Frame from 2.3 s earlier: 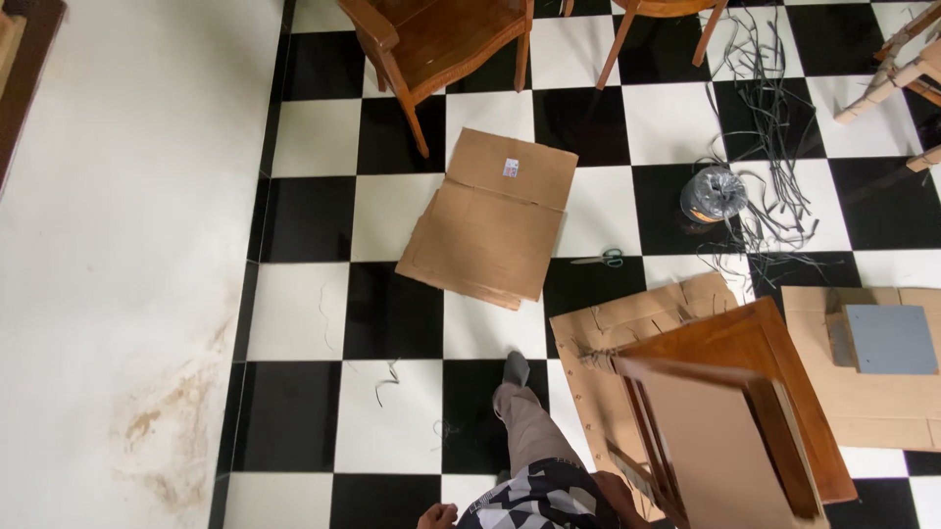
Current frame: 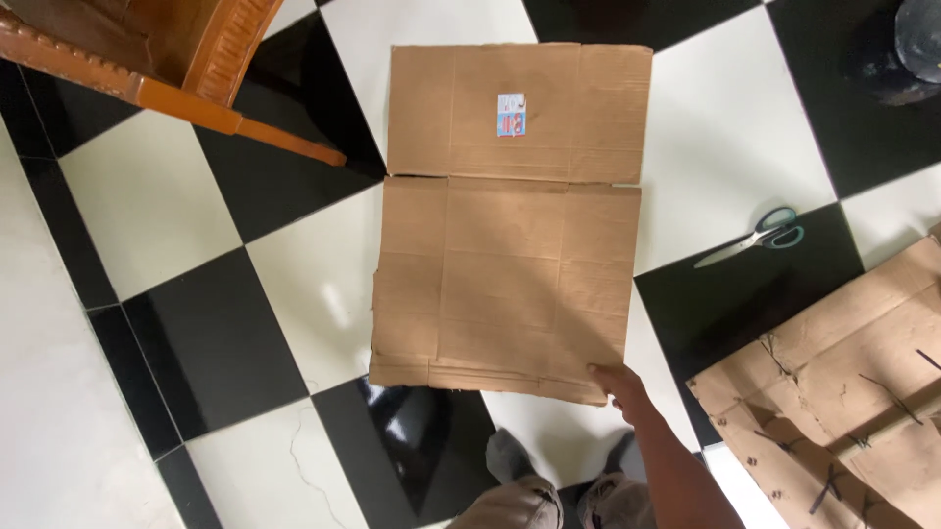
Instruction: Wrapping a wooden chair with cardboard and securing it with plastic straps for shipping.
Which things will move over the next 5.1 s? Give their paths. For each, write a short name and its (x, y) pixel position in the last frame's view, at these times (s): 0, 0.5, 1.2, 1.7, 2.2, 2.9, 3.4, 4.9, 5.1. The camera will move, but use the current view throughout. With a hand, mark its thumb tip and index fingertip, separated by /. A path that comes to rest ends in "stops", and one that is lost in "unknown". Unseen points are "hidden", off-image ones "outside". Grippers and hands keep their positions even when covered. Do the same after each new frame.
plain brown cardboard sheet: (503, 287) (534, 382) hidden hidden hidden hidden hidden hidden hidden
cardboard sheet with blue print: (518, 118) (576, 147) hidden hidden hidden outside outside outside outside
right hand: (589, 368)/(606, 365) (630, 500)/(631, 477) unknown

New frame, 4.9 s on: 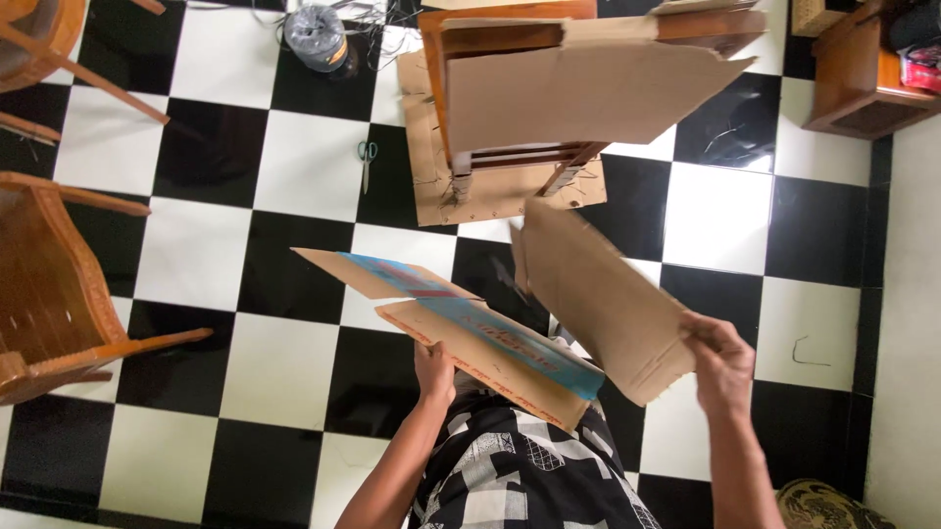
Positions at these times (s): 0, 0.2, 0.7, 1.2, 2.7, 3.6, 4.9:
plain brown cardboard sheet: (603, 301) (638, 273) (696, 226) (701, 182) outside (508, 34) (480, 82)
cardboard sheet with blue print: (470, 335) (464, 330) (482, 307) (513, 284) (604, 192) (596, 149) (593, 159)
left hand: (441, 347)/(439, 331) (447, 340)/(441, 320) (482, 286)/(468, 282) (487, 261)/(481, 259) (592, 195)/(589, 206) (580, 174)/(576, 177) (575, 168)/(576, 190)
right hand: (687, 335)/(685, 323) (737, 310)/(737, 301) (785, 243)/(800, 224) (791, 144)/(804, 128) outside outside outside/(617, 1)

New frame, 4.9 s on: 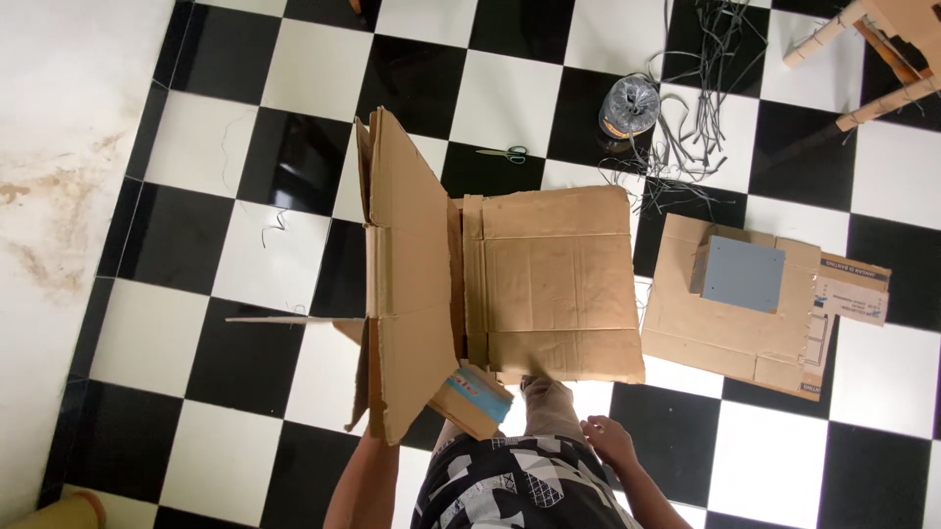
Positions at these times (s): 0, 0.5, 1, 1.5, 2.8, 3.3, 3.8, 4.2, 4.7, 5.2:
plain brown cardboard sheet: (553, 285) (553, 285) (553, 285) (553, 285) (553, 285) (553, 285) (553, 285) (553, 285) (587, 220) (566, 236)
cardboard sheet with blue print: (468, 400) (305, 209) (437, 195) (462, 358) stops
left hand: (390, 355)/(377, 358) (354, 294)/(349, 295) (388, 358)/(387, 356) (427, 397)/(429, 390) (610, 367)/(606, 364) (635, 324)/(630, 321) (639, 327)/(631, 328) (724, 254)/(709, 257) (675, 265)/(660, 282) (600, 279)/(588, 295)
right hand: (585, 423)/(588, 424) (544, 447)/(547, 447) (541, 460)/(543, 459) (583, 474)/(585, 469) (762, 433)/(747, 426) (781, 311)/(771, 310) (752, 191)/(745, 193) (711, 120)/(704, 121) (642, 131)/(625, 127) (601, 150)/(587, 135)

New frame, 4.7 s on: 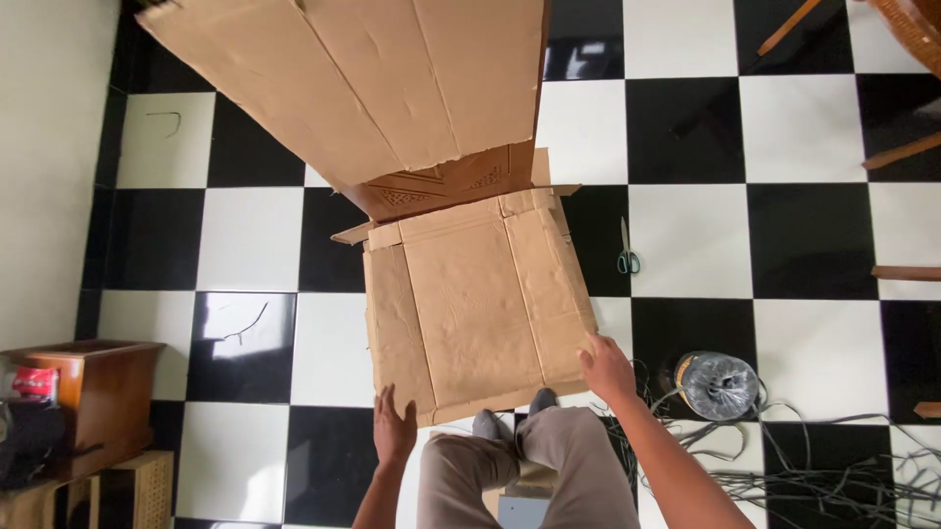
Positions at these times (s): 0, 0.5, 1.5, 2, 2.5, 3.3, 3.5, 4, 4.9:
plain brown cardboard sheet: (475, 306) (480, 304) (471, 281) (472, 282) (460, 274) (460, 292) (460, 295) (452, 275) (451, 268)
left hand: (410, 404)/(390, 386) (396, 319)/(376, 307) (362, 219)/(361, 216) (362, 217)/(361, 215) (348, 211)/(352, 206) (346, 274)/(350, 269) (344, 267)/(351, 249) (345, 258)/(337, 237) (347, 207)/(348, 212)
right hand: (583, 354)/(590, 332) (564, 312)/(581, 291) (545, 296)/(564, 278) (545, 298)/(564, 278) (538, 286)/(555, 271) (551, 301)/(564, 286) (551, 305)/(566, 289) (534, 258)/(552, 238) (519, 191)/(526, 190)

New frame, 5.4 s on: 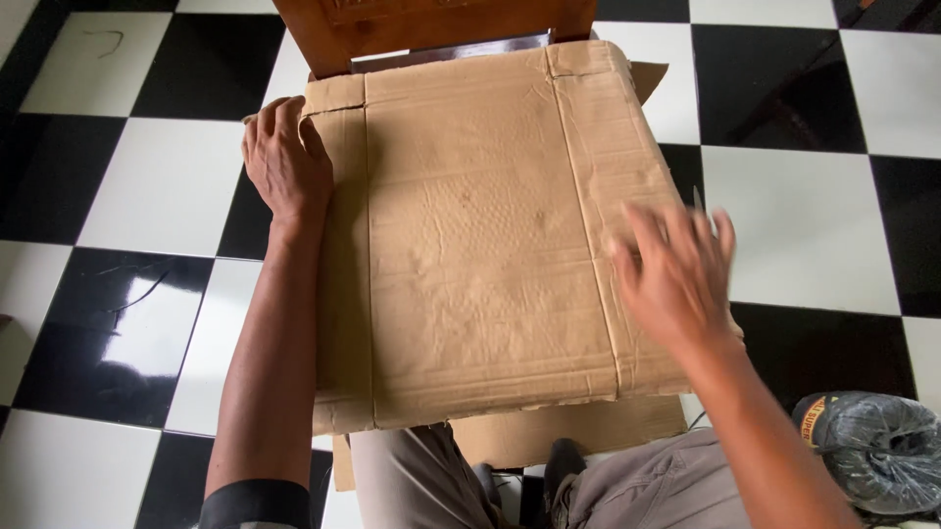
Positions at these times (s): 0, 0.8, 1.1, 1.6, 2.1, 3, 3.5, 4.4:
left hand: (305, 123)/(299, 99) (500, 382)/(542, 348) (494, 379)/(541, 349) (564, 438)/(564, 389) outside (673, 509)/(667, 501) (674, 501)/(669, 496) (658, 499)/(653, 491)
right hand: (615, 237)/(627, 202) (625, 382)/(631, 326) (632, 370)/(633, 326) (651, 393)/(650, 348) (696, 524)/(724, 467) outside outside/(634, 508) outside/(674, 527)

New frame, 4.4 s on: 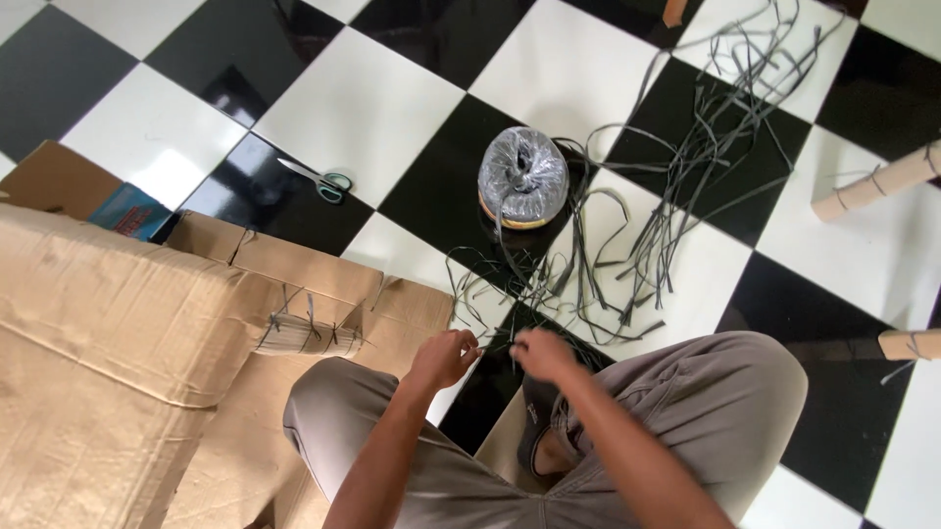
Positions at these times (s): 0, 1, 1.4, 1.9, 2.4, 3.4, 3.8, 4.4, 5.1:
black plastic strap piece: (585, 272) (593, 306) (598, 316) (586, 293) (516, 347) (501, 332) (519, 311) (498, 332) (392, 409)
left hand: (475, 354)/(474, 350) (477, 358)/(478, 350) (475, 360)/(475, 351) (481, 355)/(483, 347) (505, 338)/(508, 349) (494, 335)/(492, 341) (463, 316)/(464, 327) (491, 330)/(489, 341) (332, 389)/(355, 392)
right hand: (514, 350)/(518, 342) (588, 338)/(600, 321) (599, 329)/(609, 323) (591, 303)/(588, 297) (505, 356)/(503, 351) (513, 339)/(498, 326) (573, 299)/(560, 310) (496, 329)/(489, 340) (398, 367)/(412, 367)

